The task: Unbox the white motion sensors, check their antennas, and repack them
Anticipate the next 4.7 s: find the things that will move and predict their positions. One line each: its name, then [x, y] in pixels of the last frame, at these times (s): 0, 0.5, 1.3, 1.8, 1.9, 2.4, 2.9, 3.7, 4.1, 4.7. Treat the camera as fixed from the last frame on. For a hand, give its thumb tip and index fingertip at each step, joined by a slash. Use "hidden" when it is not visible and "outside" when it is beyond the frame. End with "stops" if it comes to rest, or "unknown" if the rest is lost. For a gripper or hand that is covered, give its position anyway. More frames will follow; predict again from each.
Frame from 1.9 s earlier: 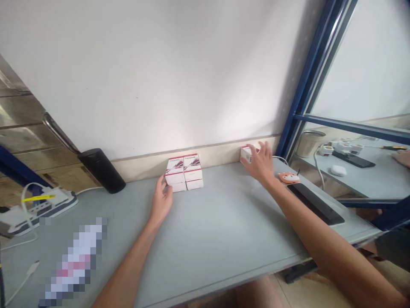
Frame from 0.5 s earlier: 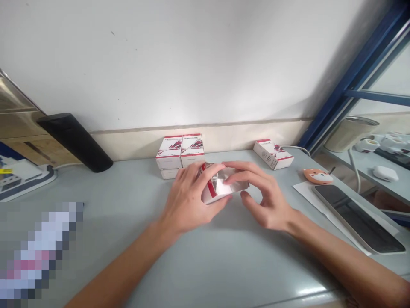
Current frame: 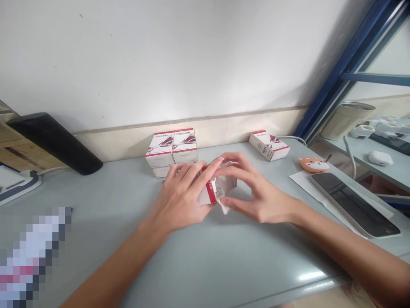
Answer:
red and white sensor box: [204, 187] [202, 187] [197, 192] [196, 183] [195, 183] [196, 185] [201, 182] [184, 184] [169, 187] [169, 187]
white motion sensor: hidden hidden hidden hidden hidden hidden hidden [234, 158] [230, 190] [216, 199]
clear plastic bag: hidden hidden hidden hidden hidden hidden hidden [240, 153] [233, 175] [231, 154]
small white mounting bracket: hidden [216, 184] [240, 172] stops
tiny white mounting piece: hidden hidden hidden [225, 174] [240, 153] [241, 164] stops
left hand: [214, 193]/[226, 161] [215, 197]/[216, 155] [217, 201]/[223, 167] [209, 194]/[210, 158] [208, 193]/[209, 157] [209, 193]/[209, 179] [210, 191]/[209, 171] [188, 195]/[194, 174] [224, 189]/[238, 188] [213, 184]/[229, 189]
right hand: [223, 200]/[212, 177] [223, 184]/[217, 175] [219, 201]/[210, 199] [230, 170]/[226, 177] [242, 155]/[240, 160] [222, 188]/[214, 187] [226, 179]/[225, 184] [269, 132]/[259, 144] [256, 140]/[252, 152] [244, 155]/[235, 149]

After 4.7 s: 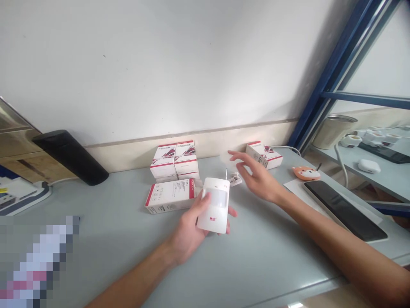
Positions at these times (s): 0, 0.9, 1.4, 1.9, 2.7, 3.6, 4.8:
white motion sensor: [215, 205] [219, 208] [222, 216] [222, 222] [218, 216] [217, 211] [211, 206]
clear plastic bag: [229, 164] [229, 164] [229, 164] [229, 164] [229, 164] [229, 164] [238, 162]
left hand: [211, 192]/[226, 197] [209, 190]/[229, 195] [213, 194]/[230, 204] [215, 193]/[236, 226] [211, 192]/[231, 206] [207, 191]/[225, 199] [205, 185]/[222, 198]
right hand: [239, 165]/[231, 159] [229, 170]/[226, 186] [232, 167]/[230, 181] [266, 139]/[263, 147] [280, 131]/[289, 142] [232, 176]/[240, 185] [251, 148]/[247, 154]

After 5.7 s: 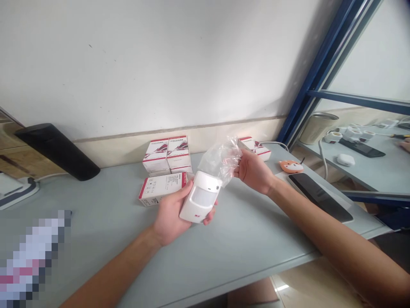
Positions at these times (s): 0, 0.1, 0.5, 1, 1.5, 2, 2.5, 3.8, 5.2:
white motion sensor: [201, 198] [201, 197] [201, 197] [202, 194] [212, 182] [210, 181] [205, 180] [208, 187] [204, 173]
clear plastic bag: [220, 162] [221, 160] [220, 163] [215, 168] [209, 173] [209, 178] [206, 179] [208, 186] [201, 174]
left hand: [195, 179]/[213, 189] [195, 179]/[213, 190] [195, 179]/[214, 189] [196, 180]/[211, 181] [209, 191]/[215, 184] [215, 194]/[211, 179] [207, 188]/[200, 171] [214, 194]/[208, 180] [199, 186]/[189, 162]

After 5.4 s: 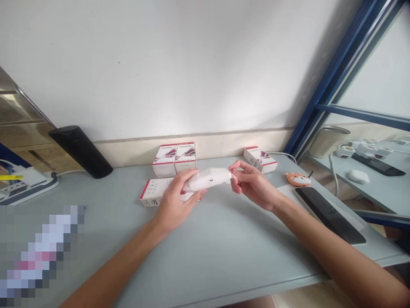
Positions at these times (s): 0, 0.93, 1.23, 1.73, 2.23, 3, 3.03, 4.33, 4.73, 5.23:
red and white sensor box: [160, 192] [160, 192] [160, 192] [160, 192] [160, 192] [182, 185] [182, 185] [192, 194] [195, 191] [201, 196]
white motion sensor: [209, 179] [218, 179] [217, 180] [201, 187] [207, 198] [224, 199] [224, 199] [219, 170] [207, 176] [206, 182]
clear plastic bag: [208, 180] [216, 180] [215, 181] [201, 187] [206, 197] [222, 198] [222, 198] [220, 165] [208, 173] [208, 178]
left hand: [204, 190]/[200, 174] [201, 185]/[205, 170] [209, 192]/[203, 181] [187, 172]/[183, 196] [188, 170]/[196, 176] [197, 198]/[202, 195] [197, 198]/[201, 195] [206, 199]/[215, 193] [208, 193]/[204, 176] [213, 197]/[209, 186]
right hand: [231, 175]/[233, 172] [233, 165]/[234, 168] [233, 166]/[234, 164] [221, 194]/[217, 174] [208, 230]/[205, 174] [240, 209]/[213, 183] [239, 208]/[214, 181] [217, 198]/[232, 164] [219, 197]/[214, 178] [217, 199]/[210, 198]

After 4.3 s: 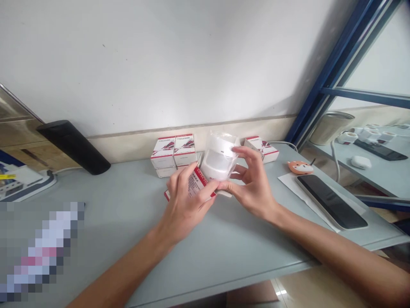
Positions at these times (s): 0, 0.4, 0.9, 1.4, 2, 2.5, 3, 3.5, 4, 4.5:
red and white sensor box: [192, 186] [195, 183] [201, 187] [206, 194] [204, 185] [201, 191] [202, 190] [204, 184] [209, 186] [204, 184]
white motion sensor: [219, 160] [207, 167] [206, 173] [205, 180] hidden hidden hidden hidden hidden hidden
clear plastic bag: [220, 155] [208, 164] [208, 169] [206, 178] hidden hidden hidden hidden hidden hidden
small white mounting bracket: hidden hidden hidden hidden [232, 171] [192, 168] [199, 175] [203, 170] [209, 175] [203, 174]
tiny white mounting piece: hidden hidden hidden hidden hidden hidden hidden [237, 164] [214, 163] hidden
left hand: [207, 191]/[216, 184] [209, 184]/[204, 166] [214, 188]/[209, 177] [213, 195]/[202, 174] [198, 184]/[192, 169] [195, 186]/[184, 173] [196, 188]/[188, 175] [198, 186]/[200, 175] [203, 190]/[205, 182] [201, 188]/[188, 161]
right hand: [218, 188]/[233, 153] [220, 188]/[214, 168] [218, 190]/[211, 189] [234, 169]/[219, 170] [230, 171]/[227, 172] [196, 164]/[191, 171] [204, 160]/[193, 166] [236, 167]/[234, 165] [219, 171]/[215, 171] [222, 182]/[212, 173]

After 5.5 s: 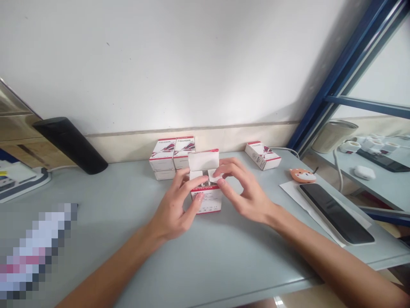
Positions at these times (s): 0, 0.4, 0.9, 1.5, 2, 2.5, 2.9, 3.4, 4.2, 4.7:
red and white sensor box: [206, 192] [209, 193] [210, 192] [192, 159] [155, 143] [156, 143] stops
red and white sensor box: [263, 156] [263, 156] [263, 156] [263, 156] [263, 156] [263, 156] [263, 156] [262, 153] [234, 154] [216, 173]
left hand: [197, 194]/[207, 180] [202, 194]/[209, 180] [201, 193]/[204, 178] [165, 162]/[161, 154] [143, 161]/[158, 157] [150, 159]/[155, 153] [151, 159]/[156, 154] [161, 172]/[153, 158] [235, 159]/[223, 144] [214, 185]/[207, 165]
right hand: [219, 183]/[214, 181] [219, 184]/[218, 173] [220, 185]/[218, 182] [201, 191]/[209, 158] [155, 159]/[149, 148] [156, 154]/[150, 148] [157, 153]/[151, 141] [259, 148]/[266, 141] [239, 156]/[230, 141] [227, 166]/[226, 153]

